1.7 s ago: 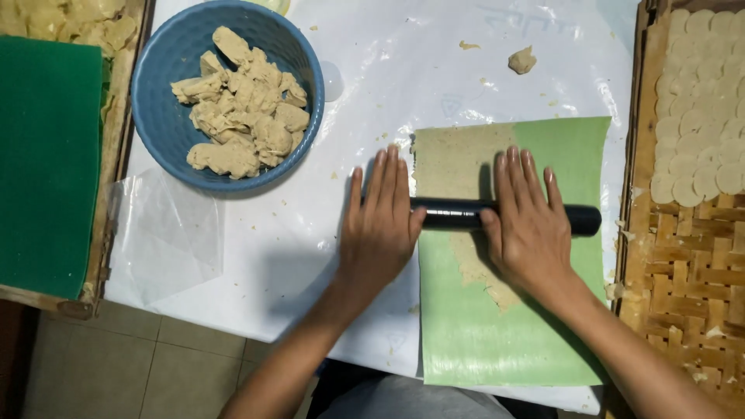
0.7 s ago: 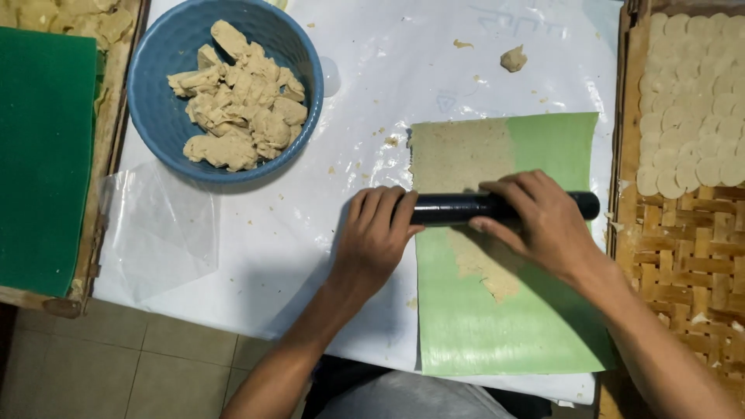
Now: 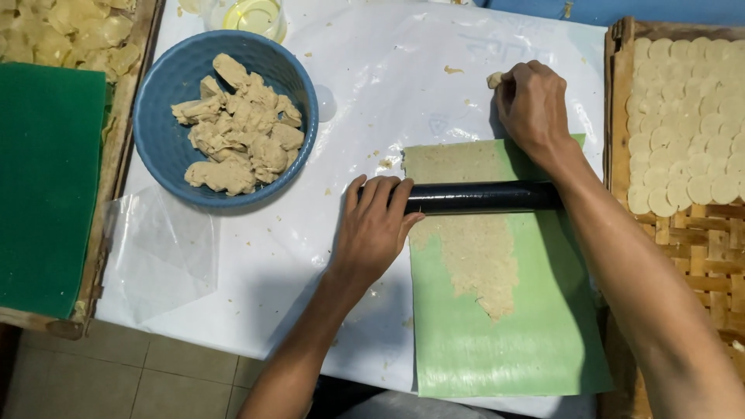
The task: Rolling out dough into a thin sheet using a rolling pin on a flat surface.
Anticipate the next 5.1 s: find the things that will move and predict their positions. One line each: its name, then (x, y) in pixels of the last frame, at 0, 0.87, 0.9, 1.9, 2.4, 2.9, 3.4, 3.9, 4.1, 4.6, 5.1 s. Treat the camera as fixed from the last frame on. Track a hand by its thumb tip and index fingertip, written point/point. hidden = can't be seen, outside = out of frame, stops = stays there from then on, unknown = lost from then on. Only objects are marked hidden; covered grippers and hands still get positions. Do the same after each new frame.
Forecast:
black rolling pin: (475, 197) (479, 190) (479, 190) (481, 211) (473, 224) (470, 221) (473, 199) (473, 209) (474, 221) (475, 255) (475, 293)
left hand: (422, 213)/(409, 183) (421, 195)/(413, 160) (421, 195)/(413, 160) (419, 225)/(420, 191) (430, 240)/(420, 201) (432, 236)/(418, 187) (429, 174)/(406, 131) (428, 155)/(400, 112) (417, 189)/(396, 147) (422, 260)/(405, 215) (416, 338)/(403, 301)
right hand: (502, 86)/(507, 85) (451, 236)/(448, 231) (447, 238)/(442, 232) (474, 252)/(464, 241) (478, 219)/(478, 179) (474, 226)/(482, 179) (480, 162)/(506, 113) (507, 151)/(539, 111) (513, 188)/(538, 145) (505, 272)/(521, 227) (513, 344)/(531, 304)

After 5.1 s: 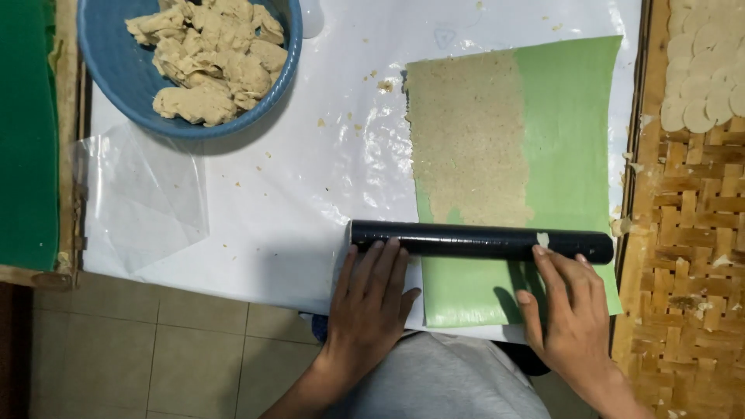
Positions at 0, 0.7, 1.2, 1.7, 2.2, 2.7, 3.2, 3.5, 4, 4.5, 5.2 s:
black rolling pin: (481, 241) (489, 214) (487, 180) (487, 166) (493, 230) (497, 243) (493, 237) (503, 235) (504, 239) (508, 240) (501, 240)
left hand: (418, 288)/(403, 252) (425, 229)/(424, 196) (433, 149)/(410, 101) (444, 134)/(408, 75) (444, 266)/(422, 216) (438, 275)/(435, 245) (446, 260)/(434, 218) (451, 256)/(439, 216) (451, 259)/(439, 220) (456, 260)/(443, 220) (450, 262)/(440, 223)
right hand: (518, 290)/(540, 250) (510, 233)/(526, 193) (513, 142)/(518, 93) (506, 123)/(524, 68) (517, 262)/(538, 211) (525, 207)/(521, 189) (451, 142)/(447, 128) (394, 107)/(387, 100) outside outside (574, 7)/outside

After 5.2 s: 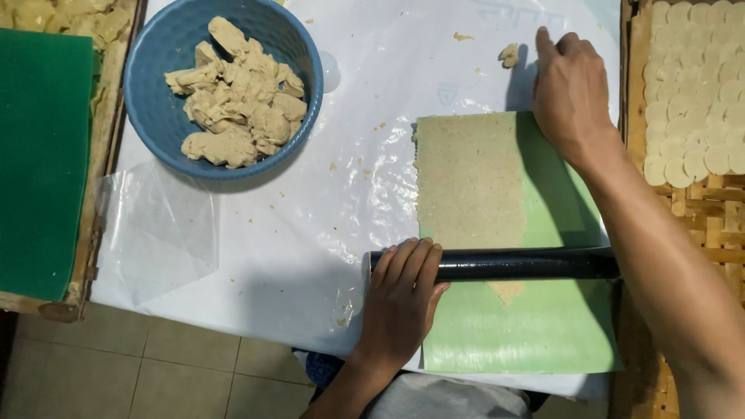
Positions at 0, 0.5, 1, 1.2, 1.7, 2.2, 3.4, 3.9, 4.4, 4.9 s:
black rolling pin: (494, 264) (495, 267) (490, 245) (482, 233) (466, 185) (471, 185) (467, 219) (472, 205) (476, 191) (485, 191)
left hand: (446, 286)/(437, 247) (447, 288)/(437, 247) (443, 270)/(432, 235) (441, 264)/(426, 220) (415, 169)/(388, 124) (425, 165)/(391, 124) (428, 230)/(406, 185) (441, 201)/(408, 152) (444, 177)/(411, 136) (443, 171)/(413, 134)
right hand: (550, 63)/(544, 25) (461, 218)/(463, 211) (490, 224)/(487, 205) (471, 236)/(468, 198) (444, 135)/(455, 82) (450, 139)/(460, 91) (459, 231)/(480, 179) (489, 171)/(492, 127) (504, 61)/(508, 57) (522, 73)/(507, 57)

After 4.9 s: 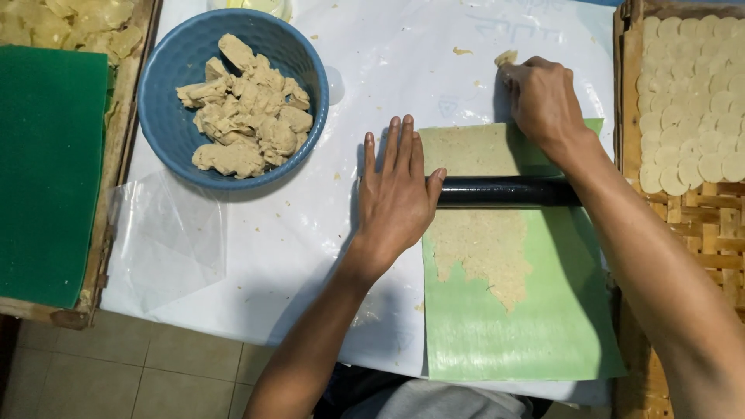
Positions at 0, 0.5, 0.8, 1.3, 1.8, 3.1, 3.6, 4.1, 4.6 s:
black rolling pin: (483, 191) (485, 194) (486, 194) (483, 192) (484, 191) (479, 211) (472, 229) (471, 239) (482, 290)
small dough lump: (505, 59) (515, 80) (507, 85) stops
left hand: (442, 172)/(413, 139) (443, 171)/(415, 139) (443, 171)/(415, 139) (441, 169)/(412, 137) (441, 159)/(409, 116) (445, 209)/(414, 162) (425, 207)/(403, 168) (437, 230)/(406, 186) (423, 334)/(411, 292)
right hand: (517, 81)/(502, 67) (525, 88)/(529, 90) (533, 95)/(529, 87) (542, 89)/(544, 83) (465, 233)/(450, 211) (468, 167)/(476, 134) (456, 214)/(472, 166) (456, 237)/(466, 189) (450, 398)/(470, 310)

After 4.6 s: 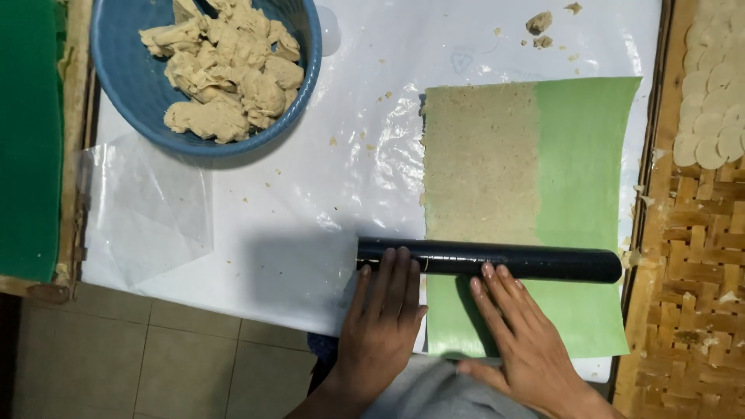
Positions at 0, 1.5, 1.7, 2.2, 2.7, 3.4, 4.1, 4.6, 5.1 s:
black rolling pin: (489, 260) (500, 175) (500, 163) (500, 158) (505, 165) (507, 175) (505, 189) (500, 179) (500, 193)
small dough lump: (539, 22) (539, 22) (520, 8) (495, 154) (457, 202) (454, 204) hidden hidden hidden
left hand: (426, 306)/(413, 264) (453, 150)/(426, 91) (454, 135)/(427, 78) (449, 115)/(417, 59) (452, 127)/(419, 70) (454, 147)/(429, 96) (448, 210)/(447, 167) (457, 179)/(437, 127) (452, 135)/(418, 76)
right hand: (453, 367)/(475, 280) (565, 19)/(579, 3) (511, 10)/(540, 1) (496, 153)/(499, 149) (464, 208)/(462, 197) (455, 253)/(455, 203) (511, 178)/(517, 157) (504, 155)/(523, 106) (516, 123)/(547, 77)

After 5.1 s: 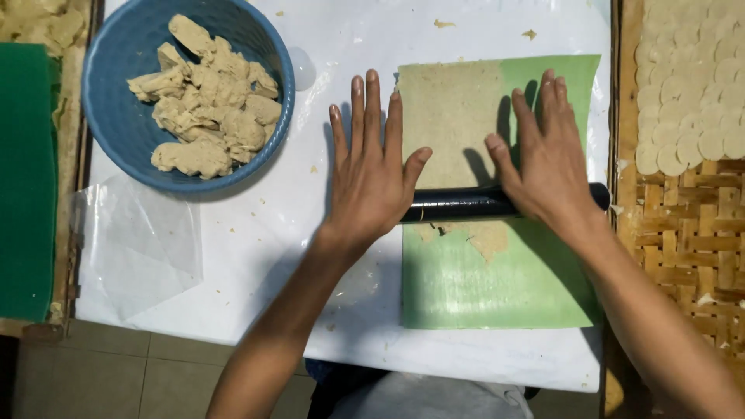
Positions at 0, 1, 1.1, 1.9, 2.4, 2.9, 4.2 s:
black rolling pin: (477, 203) (477, 269) (478, 273) (476, 220) (481, 241) (479, 282) (484, 163)
left hand: (428, 148)/(394, 93) (403, 287)/(400, 251) (400, 288)/(403, 255) (418, 190)/(400, 143) (428, 242)/(403, 194) (400, 300)/(386, 272) (415, 131)/(390, 85)
right hand: (488, 135)/(518, 90) (499, 294)/(506, 257) (498, 298)/(505, 265) (491, 192)/(501, 150) (491, 244)/(510, 195) (488, 301)/(502, 278) (491, 120)/(508, 73)

